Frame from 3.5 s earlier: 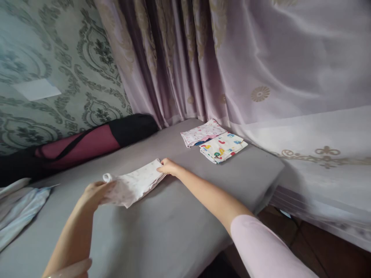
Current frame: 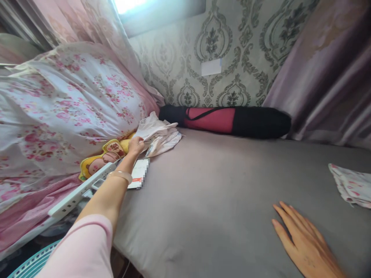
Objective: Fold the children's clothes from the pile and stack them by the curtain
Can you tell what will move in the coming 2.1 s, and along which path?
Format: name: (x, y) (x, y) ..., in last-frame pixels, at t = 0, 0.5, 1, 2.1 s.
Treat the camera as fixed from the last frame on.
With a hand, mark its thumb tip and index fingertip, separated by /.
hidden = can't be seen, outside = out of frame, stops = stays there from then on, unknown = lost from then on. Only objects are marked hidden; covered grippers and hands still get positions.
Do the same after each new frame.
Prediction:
crumpled plain white child's garment: (151, 130) (156, 125) (162, 119) (243, 147)
right hand: (276, 225)/(275, 207) (277, 224)/(276, 207) (277, 224)/(275, 208) (227, 175)/(230, 151)

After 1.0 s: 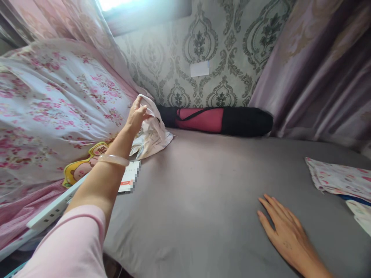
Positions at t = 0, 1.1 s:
crumpled plain white child's garment: (151, 120) (226, 146)
left hand: (149, 105)/(146, 94) (221, 140)/(220, 120)
right hand: (260, 214)/(260, 200) (215, 172)/(217, 149)

